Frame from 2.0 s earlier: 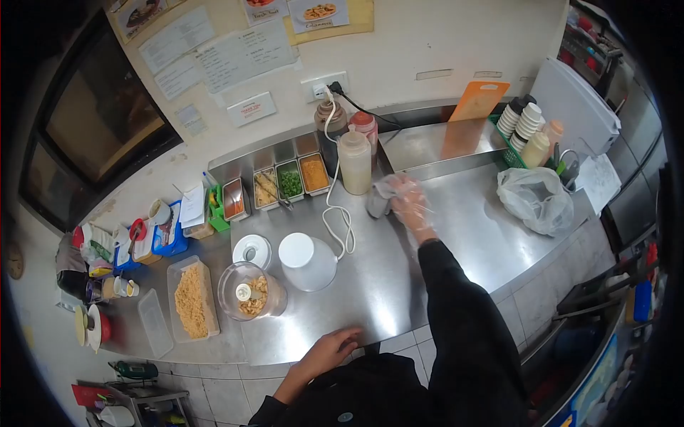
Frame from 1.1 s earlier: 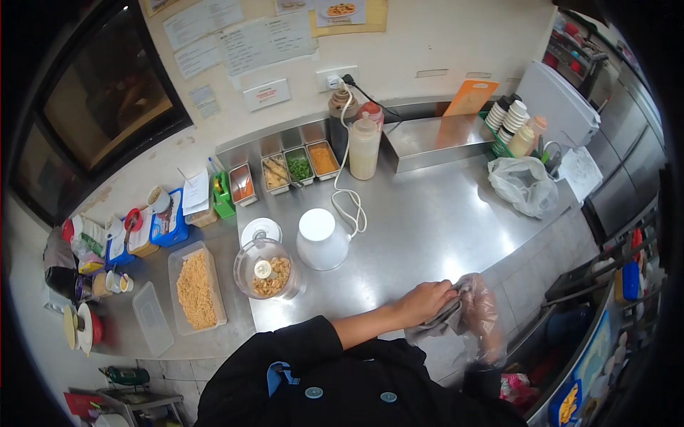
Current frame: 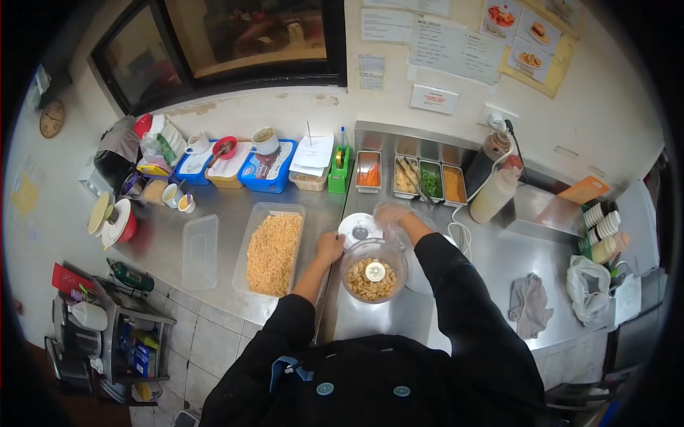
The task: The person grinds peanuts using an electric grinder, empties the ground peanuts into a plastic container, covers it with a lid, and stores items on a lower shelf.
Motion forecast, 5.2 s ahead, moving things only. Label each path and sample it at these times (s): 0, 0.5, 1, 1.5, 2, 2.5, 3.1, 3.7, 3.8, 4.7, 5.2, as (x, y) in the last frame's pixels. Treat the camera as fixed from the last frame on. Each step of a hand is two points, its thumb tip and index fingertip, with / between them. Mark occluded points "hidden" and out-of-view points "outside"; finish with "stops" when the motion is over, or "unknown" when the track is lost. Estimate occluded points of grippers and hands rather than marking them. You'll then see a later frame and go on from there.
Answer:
round white grinder lid: (360, 232) (368, 236) (374, 270) (370, 270) (367, 267) (367, 267) hidden hidden hidden hidden hidden
white grinder motor head: (419, 271) (419, 271) (419, 271) (419, 271) (419, 271) (446, 263) (426, 260) (378, 256) (381, 252) (397, 235) (401, 233)
left hand: (346, 236)/(340, 237) (343, 231)/(339, 220) (351, 264)/(344, 250) (352, 265)/(349, 248) (415, 253)/(405, 221) (474, 247)/(445, 248) (394, 314)/(392, 239) (368, 307)/(344, 245) (374, 302)/(350, 241) (389, 284)/(362, 218) (388, 282)/(366, 214)
right hand: (382, 224)/(382, 223) (392, 228)/(399, 213) (395, 263)/(406, 260) (393, 266)/(398, 252) (445, 272)/(472, 247) (448, 257)/(470, 240) (440, 269)/(468, 224) (358, 272)/(387, 221) (363, 266)/(392, 215) (379, 239)/(409, 197) (386, 233)/(418, 195)

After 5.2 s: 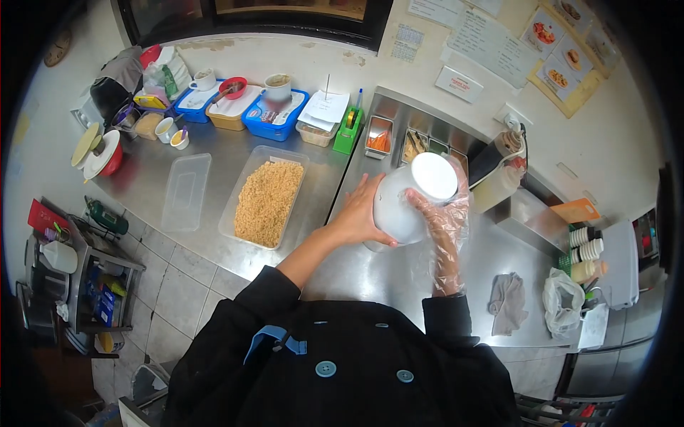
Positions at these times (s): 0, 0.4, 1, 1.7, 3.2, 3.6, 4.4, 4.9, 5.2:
white grinder motor head: (416, 197) (410, 197) (410, 194) (404, 193) (356, 196) (361, 193) (359, 195) (365, 196) (358, 195)
left hand: (392, 245)/(380, 172) (388, 245)/(377, 173) (397, 246)/(375, 174) (394, 236)/(358, 169) (177, 241)/(185, 249) stops
right hand: (408, 190)/(443, 162) (400, 196)/(442, 160) (404, 196)/(440, 146) (426, 183)/(443, 138) (341, 141)/(356, 138) (353, 116)/(363, 115) (344, 132)/(357, 147) (350, 139)/(360, 139) (344, 135)/(354, 145)

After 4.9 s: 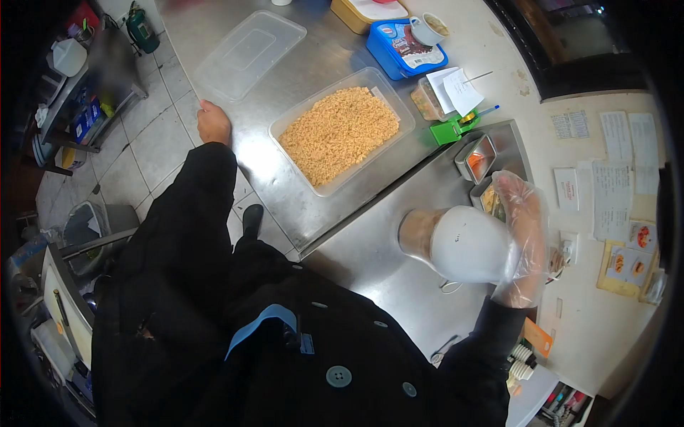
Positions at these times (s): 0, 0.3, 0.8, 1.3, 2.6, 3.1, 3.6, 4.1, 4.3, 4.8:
white grinder motor head: (472, 246) (472, 245) (476, 244) (478, 248) (476, 249) (470, 247) (470, 244) (474, 250) (479, 254) (486, 289)
clear grinder bowl with peanuts: (419, 234) (419, 234) (419, 234) (419, 234) (419, 234) (419, 234) (419, 234) (419, 234) (419, 234) (438, 249)
left hand: (202, 99)/(207, 111) (203, 99)/(207, 111) (216, 108)/(206, 115) (306, 165)/(304, 179) (269, 124)/(260, 116) (267, 125)/(260, 120) (268, 125)/(260, 119) (266, 124)/(258, 117) (282, 115)/(275, 104) (441, 205)/(448, 218)
right hand: (502, 180)/(500, 181) (504, 175)/(495, 184) (504, 179)/(497, 185) (509, 184)/(500, 190) (529, 177)/(526, 174) (498, 170)/(496, 177) (500, 172)/(495, 181) (517, 174)/(517, 170) (503, 241)/(519, 223) (532, 289)/(523, 281)

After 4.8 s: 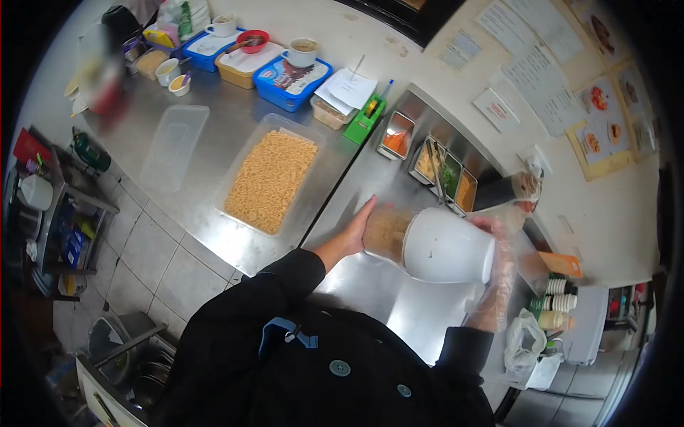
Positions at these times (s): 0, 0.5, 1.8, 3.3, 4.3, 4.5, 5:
white grinder motor head: (448, 247) (462, 266) (469, 256) (465, 245) (429, 182) (429, 182) (444, 202)
clear grinder bowl with peanuts: (386, 234) (393, 251) (387, 242) (382, 249) stops
left hand: (369, 195)/(389, 202) (368, 208)/(397, 215) (353, 196)/(394, 201) (352, 203)/(400, 220) stops
right hand: (491, 222)/(482, 219) (522, 243)/(511, 217) (515, 249)/(504, 194) (507, 252)/(476, 172) (404, 91)/(408, 85) (405, 91)/(411, 86) (458, 119)/(442, 110)

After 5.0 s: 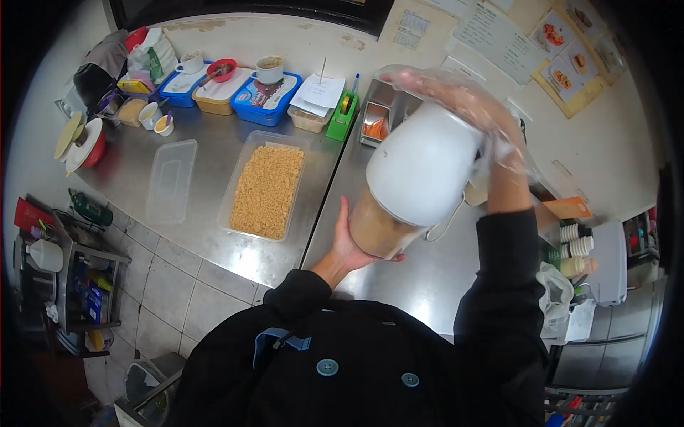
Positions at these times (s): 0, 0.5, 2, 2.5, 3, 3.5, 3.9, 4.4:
white grinder motor head: (423, 164) (450, 155) (400, 144) (458, 205) (433, 169) (404, 149) (411, 151) (414, 145)
clear grinder bowl with peanuts: (381, 227) (398, 221) (378, 226) stops
right hand: (404, 83)/(396, 83) (435, 82)/(418, 83) (343, 75)/(359, 71) (463, 193)/(442, 136) (439, 101)/(411, 76) (356, 71)/(362, 70) (370, 73)/(374, 72) (373, 63)/(381, 65)

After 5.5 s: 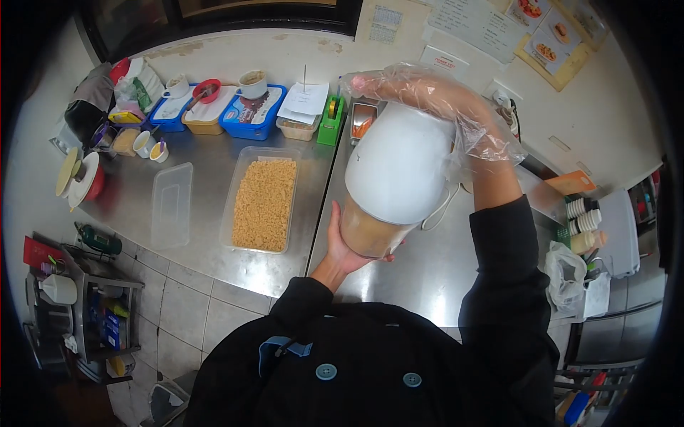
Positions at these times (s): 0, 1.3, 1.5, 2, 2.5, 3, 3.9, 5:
round white grinder lid: hidden hidden hidden hidden hidden (388, 190) (389, 191) (340, 159)
white grinder motor head: (400, 164) (405, 158) (412, 160) (406, 169) (398, 173) (447, 171) (447, 240) (472, 244)
clear grinder bowl with peanuts: (373, 232) (374, 214) (379, 212) (380, 219) (376, 211) stops
left hand: (330, 199)/(383, 199) (334, 194)/(374, 194) (341, 192)/(372, 195) (356, 205)/(355, 205) (347, 225)/(342, 211) (342, 224)/(335, 209) (388, 196)/(392, 190) (341, 159)/(340, 158)
right hand: (350, 93)/(365, 92) (401, 119)/(409, 105) (415, 131)/(424, 110) (414, 153)/(422, 118) (391, 178)/(441, 124) (477, 159)/(498, 146) (439, 238)/(480, 219) (403, 236)/(410, 229)

